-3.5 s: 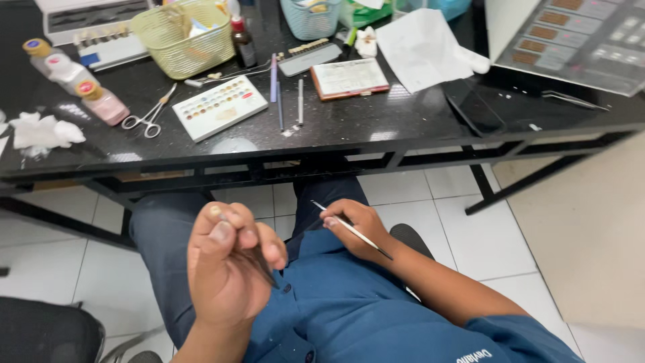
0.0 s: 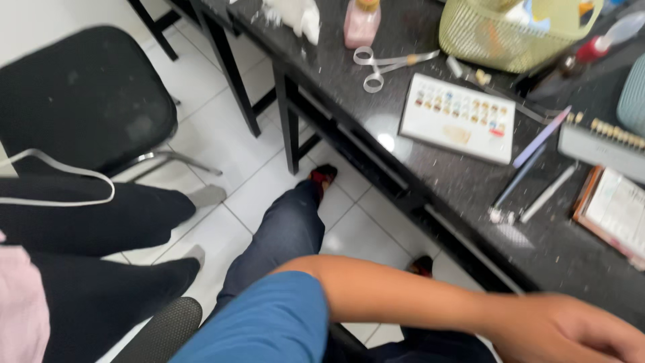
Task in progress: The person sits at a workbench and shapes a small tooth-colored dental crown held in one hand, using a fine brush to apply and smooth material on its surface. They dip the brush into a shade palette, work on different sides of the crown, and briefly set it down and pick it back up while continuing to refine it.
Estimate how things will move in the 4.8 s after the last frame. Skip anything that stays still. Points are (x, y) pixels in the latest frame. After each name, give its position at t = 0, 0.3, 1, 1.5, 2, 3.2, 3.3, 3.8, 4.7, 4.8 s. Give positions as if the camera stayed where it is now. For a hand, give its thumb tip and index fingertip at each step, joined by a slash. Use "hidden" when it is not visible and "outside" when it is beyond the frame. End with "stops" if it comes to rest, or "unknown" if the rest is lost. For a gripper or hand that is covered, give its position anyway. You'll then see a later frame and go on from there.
fine white-handled brush: hidden hidden (362, 309) (354, 299) hidden (623, 183) (600, 176) outside outside outside
small tooth-colored dental crown: hidden (380, 239) (320, 275) (324, 282) (359, 242) (473, 63) (537, 19) outside (585, 57) (559, 81)
left hand: outside (375, 250)/(384, 241) (316, 278)/(318, 282) (320, 286)/(323, 291) (363, 241)/(368, 244) (470, 79)/(473, 92) (527, 40)/(525, 55) outside/(489, 5) (575, 66)/(581, 66) (551, 82)/(553, 79)
right hand: (473, 268)/(470, 274) (422, 290)/(419, 295) (356, 302)/(371, 296) (347, 289)/(359, 286) (332, 246)/(337, 250) (585, 175)/(625, 176) (569, 170)/(606, 166) outside outside outside

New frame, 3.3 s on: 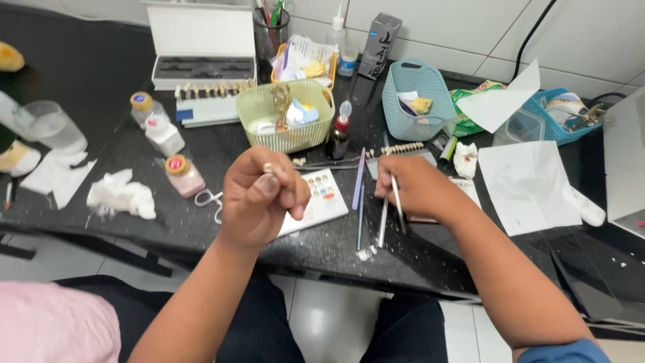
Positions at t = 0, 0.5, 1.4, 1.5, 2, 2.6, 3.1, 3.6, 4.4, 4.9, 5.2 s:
fine white-handled brush: (395, 190) (428, 179) (405, 172) (402, 179) (377, 205) (348, 202) stops
small tooth-colored dental crown: (268, 167) (233, 142) (324, 149) (319, 170) (307, 168) (310, 178) (310, 181) stops
left hand: (269, 182)/(278, 185) (239, 152)/(247, 155) (321, 158)/(326, 154) (315, 174)/(316, 169) (306, 173)/(308, 170) (308, 184)/(307, 182) (308, 188)/(307, 181) stops
right hand: (380, 194)/(393, 183) (397, 172)/(416, 173) (375, 150)/(386, 144) (372, 165)/(384, 158) (342, 192)/(353, 179) (325, 204)/(336, 178) (322, 206)/(330, 176) (322, 205)/(329, 173) (323, 204)/(333, 177) stops

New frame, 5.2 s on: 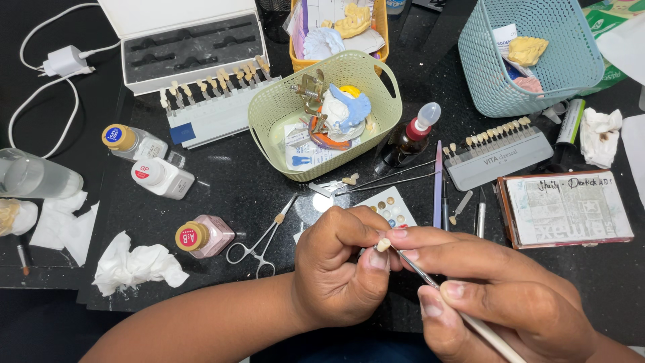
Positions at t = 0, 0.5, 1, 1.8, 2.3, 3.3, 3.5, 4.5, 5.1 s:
fine white-handled brush: (474, 324) (472, 331) (473, 329) (505, 325) (509, 336) (507, 343) (510, 340) (506, 341) (555, 339)
small tooth-colored dental crown: (383, 245) (381, 245) (384, 250) (393, 254) (398, 270) (398, 272) (400, 273) (398, 273) (408, 278)
left hand: (384, 254)/(376, 239) (383, 255)/(373, 241) (386, 256)/(374, 246) (389, 257)/(384, 244) (392, 264)/(386, 256) (392, 266)/(386, 258) (392, 266)/(386, 258) (390, 268)/(383, 259) (405, 270)/(395, 260)
right hand: (422, 300)/(449, 279) (422, 300)/(453, 285) (421, 301)/(450, 283) (451, 301)/(475, 287) (456, 310)/(483, 298) (451, 321)/(484, 310) (453, 319)/(486, 307) (450, 320)/(486, 307) (500, 311)/(518, 308)

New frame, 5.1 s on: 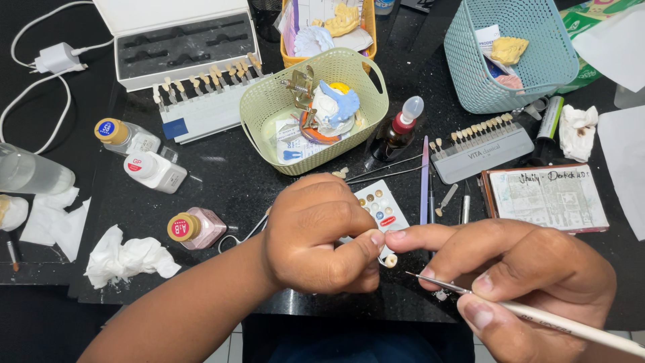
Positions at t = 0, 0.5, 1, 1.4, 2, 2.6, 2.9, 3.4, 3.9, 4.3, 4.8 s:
fine white-handled brush: (524, 312) (526, 305) (525, 307) (522, 307) (520, 309) (518, 314) (516, 315) (516, 314) (517, 313) (516, 314) outside
small tooth-colored dental crown: (390, 260) (394, 266) (395, 270) (395, 273) (396, 276) (396, 277) (398, 281) (399, 282) (398, 279) (398, 280) (367, 218)
metal tweezers: hidden (384, 264) (386, 268) (386, 271) (387, 274) (388, 276) (389, 279) (389, 279) (390, 278) (389, 278) hidden
left hand: (388, 254)/(378, 242) (385, 245)/(361, 265) (384, 248)/(358, 272) (386, 256)/(360, 270) (393, 263)/(364, 272) (392, 265)/(363, 274) (390, 262)/(360, 276) (394, 266)/(360, 278) (389, 257)/(360, 278) (388, 259)/(360, 275) (365, 213)/(364, 211)
right hand: (476, 289)/(491, 283) (470, 284)/(485, 278) (467, 289)/(481, 286) (464, 287)/(479, 287) (465, 291)/(480, 291) (460, 290)/(479, 299) (458, 294)/(479, 296) (454, 292)/(481, 299) (457, 292)/(478, 296) (459, 296)/(480, 301) (600, 160)/(611, 154)

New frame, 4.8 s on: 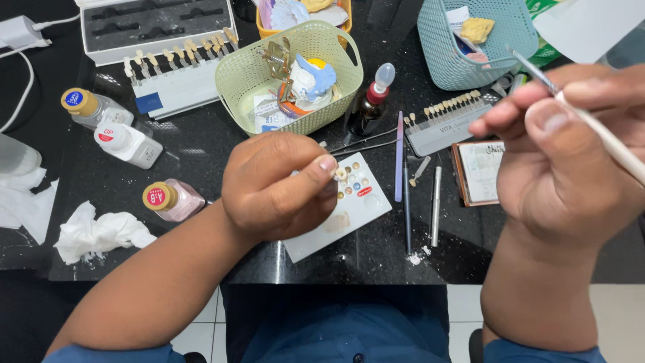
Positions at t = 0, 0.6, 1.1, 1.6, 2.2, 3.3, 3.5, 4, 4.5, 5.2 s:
fine white-handled brush: (595, 123) (447, 277) (515, 280) (635, 245) (599, 228) (590, 129) (622, 131) (608, 229) (528, 240) (517, 244)
small tooth-colored dental crown: (340, 173) (334, 109) (329, 103) (331, 136) (321, 140) (347, 143) (346, 137) (346, 151) (343, 155) (343, 155)
flat white tissue sheet: (592, 137) (592, 137) (592, 137) (592, 137) (592, 137) (622, 93) (603, 95) (505, 165) stops
left hand: (339, 173)/(335, 162) (328, 123)/(320, 121) (327, 114)/(322, 116) (332, 146)/(323, 140) (323, 147)/(310, 141) (344, 150)/(335, 147) (340, 146)/(332, 139) (343, 157)/(334, 152) (338, 161)/(331, 156) (339, 161)/(330, 157)
right hand: (550, 114)/(559, 109) (418, 238)/(434, 237) (504, 245)/(516, 241) (626, 204)/(636, 206) (590, 207)/(592, 205) (572, 139)/(600, 129) (571, 145)/(607, 138) (602, 218)/(599, 206) (518, 220)/(521, 218) (507, 232)/(509, 225)

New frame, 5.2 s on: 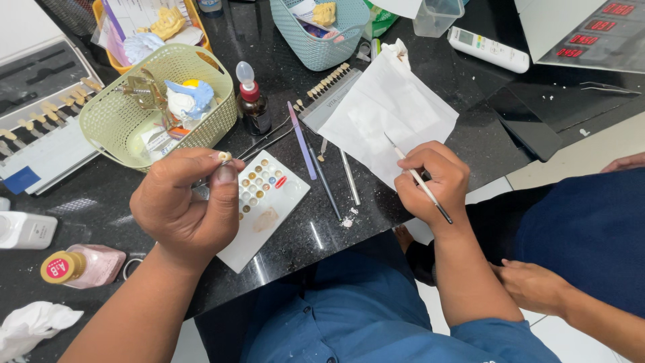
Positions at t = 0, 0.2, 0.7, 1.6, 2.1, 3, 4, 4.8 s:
fine white-handled brush: (417, 177) (429, 181) (298, 195) (295, 205) (450, 167) (419, 174) (423, 181) (423, 179)
small tooth-colored dental crown: (225, 156) (208, 143) (156, 108) (188, 124) (189, 145) (190, 151) (191, 146) (197, 145)
left hand: (224, 163)/(211, 162) (211, 153)/(198, 149) (161, 124)/(152, 122) (188, 140)/(174, 138) (194, 156)/(175, 153) (198, 160)/(176, 163) (195, 157)/(177, 153) (201, 153)/(184, 152)
right hand: (407, 171)/(405, 165) (415, 170)/(415, 162) (275, 198)/(273, 188) (266, 204)/(267, 197) (431, 149)/(444, 153) (401, 158)/(408, 161) (411, 174)/(411, 171) (407, 166)/(409, 165)

